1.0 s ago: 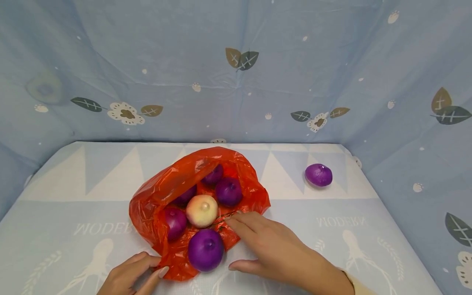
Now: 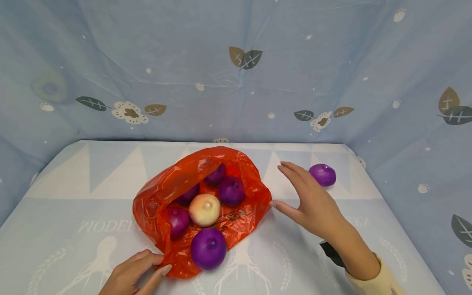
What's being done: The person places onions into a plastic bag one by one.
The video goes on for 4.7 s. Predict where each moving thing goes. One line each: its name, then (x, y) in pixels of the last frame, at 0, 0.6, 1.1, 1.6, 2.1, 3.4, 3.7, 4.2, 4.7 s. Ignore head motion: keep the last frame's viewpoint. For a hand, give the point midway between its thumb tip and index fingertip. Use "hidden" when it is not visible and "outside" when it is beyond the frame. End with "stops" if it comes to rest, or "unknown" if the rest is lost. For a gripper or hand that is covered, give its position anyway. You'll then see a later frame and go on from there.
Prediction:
light purple onion: (322, 175) (322, 175) (322, 175) (321, 175) (322, 175) (319, 187) (312, 202) (282, 231) (248, 230)
right hand: (274, 186) (290, 171) (301, 173) (313, 176) (318, 174) (313, 188) (307, 203) (275, 234) (244, 232)

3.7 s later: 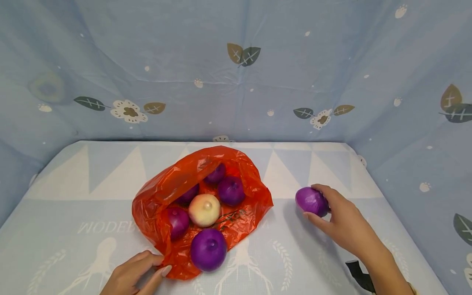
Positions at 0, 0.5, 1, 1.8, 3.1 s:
light purple onion: (312, 202) (282, 232) (247, 231) (233, 224) (230, 225)
right hand: (307, 202) (275, 234) (244, 232) (229, 226) (220, 232)

